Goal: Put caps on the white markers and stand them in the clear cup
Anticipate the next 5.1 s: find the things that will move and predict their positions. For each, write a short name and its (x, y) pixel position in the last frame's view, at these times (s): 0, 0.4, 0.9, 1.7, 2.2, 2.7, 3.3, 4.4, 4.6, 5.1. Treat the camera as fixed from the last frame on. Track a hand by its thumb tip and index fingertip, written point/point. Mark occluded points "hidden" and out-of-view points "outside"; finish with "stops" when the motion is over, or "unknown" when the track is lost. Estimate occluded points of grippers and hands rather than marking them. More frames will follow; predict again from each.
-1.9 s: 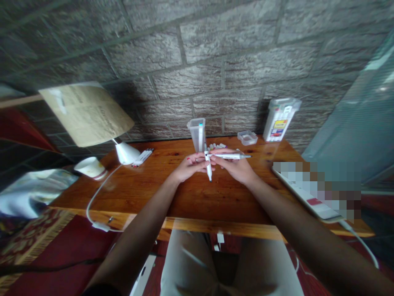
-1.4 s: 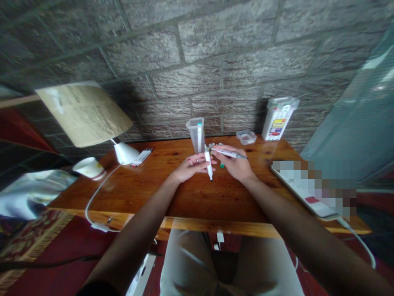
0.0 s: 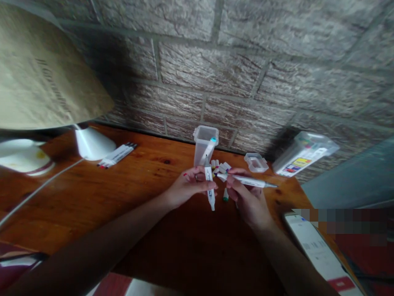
white marker: (210, 187) (213, 191) (215, 192) (215, 194) (214, 194) (215, 195) (213, 195) (211, 197) (212, 199) (218, 200)
white marker with purple tip: (247, 181) (249, 180) (251, 186) (262, 179) (263, 181) (252, 186) (260, 179) (245, 189) (245, 187) (248, 185)
left hand: (216, 186)/(216, 176) (220, 189)/(222, 183) (221, 188)/(226, 185) (219, 189)/(222, 187) (219, 190)/(223, 188) (220, 191)/(225, 191) (218, 190)/(223, 188) (224, 202)/(213, 191) (224, 204)/(216, 193) (225, 201)/(224, 199)
right hand: (229, 177)/(228, 173) (229, 179)/(228, 175) (225, 180)/(228, 179) (237, 171)/(239, 172) (238, 174)/(239, 174) (228, 179)/(229, 180) (236, 171)/(237, 172) (221, 179)/(226, 174) (222, 178)/(226, 174) (227, 175)/(228, 172)

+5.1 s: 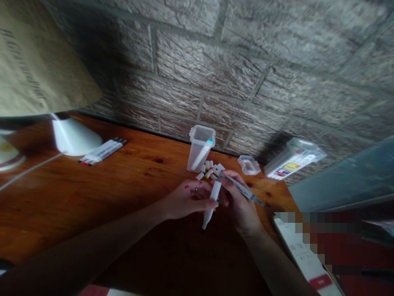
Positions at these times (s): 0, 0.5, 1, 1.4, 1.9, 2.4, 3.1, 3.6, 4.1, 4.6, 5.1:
white marker: (212, 204) (212, 204) (211, 203) (208, 204) (205, 200) (199, 203) (196, 205) stops
white marker with purple tip: (243, 189) (241, 189) (242, 190) (259, 175) (256, 174) (251, 173) (246, 175) (216, 186) (209, 188) (216, 190) (221, 188)
left hand: (219, 206)/(218, 202) (220, 211)/(221, 205) (219, 209)/(217, 203) (218, 206)/(211, 201) (214, 197)/(210, 189) (206, 199)/(206, 193) (195, 184)/(194, 182) (193, 182)/(195, 175) (196, 183)/(193, 186) (196, 186)/(192, 188) (191, 169)/(184, 173)
right hand: (223, 178)/(223, 175) (221, 179)/(221, 176) (223, 178)/(222, 174) (242, 168)/(238, 170) (249, 167)/(244, 179) (243, 168)/(239, 181) (231, 173)/(227, 182) (214, 181)/(209, 172) (211, 183)/(205, 179) (212, 183)/(213, 178) (214, 185)/(218, 178)

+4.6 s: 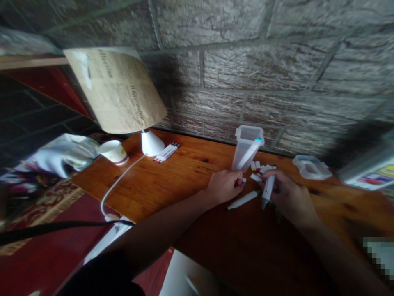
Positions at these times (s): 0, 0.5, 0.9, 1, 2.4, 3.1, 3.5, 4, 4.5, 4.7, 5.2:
white marker with purple tip: (268, 189) (275, 188) (272, 192) (270, 193) (270, 208) (302, 172) (301, 174) (300, 177) (302, 180) (308, 181) (312, 179)
bunch of white markers: (167, 153) (167, 153) hidden hidden (220, 192) stops
left hand: (244, 184)/(239, 186) (239, 166)/(231, 170) unknown
right hand: (263, 181)/(264, 177) (267, 183)/(270, 177) (267, 186)/(268, 181) (266, 187)/(267, 182) (265, 205)/(263, 199) (288, 180)/(296, 196) (284, 179)/(284, 187) (284, 179)/(284, 189) (283, 179)/(281, 184) (283, 180)/(281, 184) (286, 179)/(287, 186)

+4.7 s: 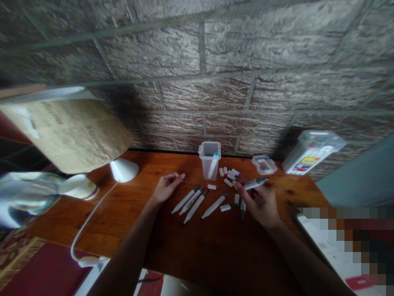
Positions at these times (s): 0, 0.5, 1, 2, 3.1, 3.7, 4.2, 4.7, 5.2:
white marker with purple tip: (254, 183) (257, 181) (253, 182) (227, 215) (256, 192) (253, 198) (254, 202) (251, 203) (262, 199)
white marker: (183, 201) (183, 201) (183, 201) (194, 193) (217, 203) (222, 210) (218, 202) stops
left hand: (186, 175)/(180, 182) (189, 188)/(185, 192) (186, 200)/(183, 200) (195, 186)/(196, 184) (219, 203)/(222, 196) (228, 212)/(229, 200) (224, 205)/(225, 197) (225, 208)/(229, 201) (222, 204)/(227, 191)
right hand: (238, 186)/(238, 189) (240, 184)/(243, 189) (238, 186)/(237, 187) (230, 219)/(229, 214) (236, 191)/(234, 185) (235, 190)/(235, 192) (233, 196)/(232, 193) (231, 198)/(229, 194) (240, 191)/(239, 187)

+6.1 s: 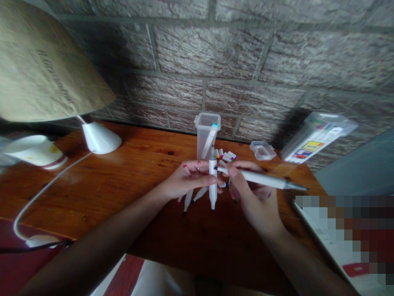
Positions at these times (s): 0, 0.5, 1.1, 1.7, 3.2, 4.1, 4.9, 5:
white marker with purple tip: (262, 178) (262, 179) (265, 179) (264, 179) (260, 179) (272, 164) (221, 185) (220, 184)
white marker: (213, 182) (213, 181) (212, 181) (212, 181) (213, 180) (178, 152) (176, 161) (176, 161)
left hand: (218, 182)/(224, 176) (217, 179)/(224, 176) (216, 179)/(224, 170) (216, 180)/(222, 174) (214, 178)/(220, 177) (188, 145)/(186, 148) (213, 170)/(205, 175) (221, 175)/(211, 183)
right hand: (230, 168)/(229, 168) (230, 169)/(227, 167) (233, 167)/(232, 164) (232, 168)/(232, 166) (228, 172)/(227, 168) (248, 155)/(242, 163) (209, 197)/(212, 198) (207, 198)/(213, 201)

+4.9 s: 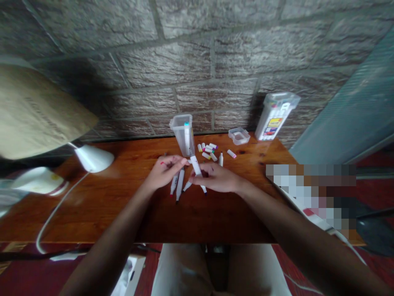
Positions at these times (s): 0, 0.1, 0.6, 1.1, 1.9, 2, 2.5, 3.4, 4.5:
white marker with purple tip: (198, 172) (197, 171) (178, 146) (184, 162) (187, 171) (186, 171) (189, 173) (191, 173) (194, 172)
white and purple marker cap: (212, 146) (212, 146) (209, 151) (207, 156) (216, 142) (218, 141) (218, 148) stops
left hand: (189, 161)/(187, 168) (194, 163)/(192, 172) (172, 122)/(178, 135) (184, 143)/(192, 150) (199, 152)/(202, 158) (199, 153)/(203, 158) (204, 162)/(206, 163) (207, 161)/(204, 162) (207, 159)/(206, 162)
right hand: (188, 183)/(193, 184) (187, 184)/(194, 186) (207, 156)/(209, 158) (204, 162)/(204, 161) (211, 143)/(211, 138) (213, 142)/(213, 136) (203, 154)/(200, 155) (206, 148)/(205, 153) (202, 152)/(205, 158)

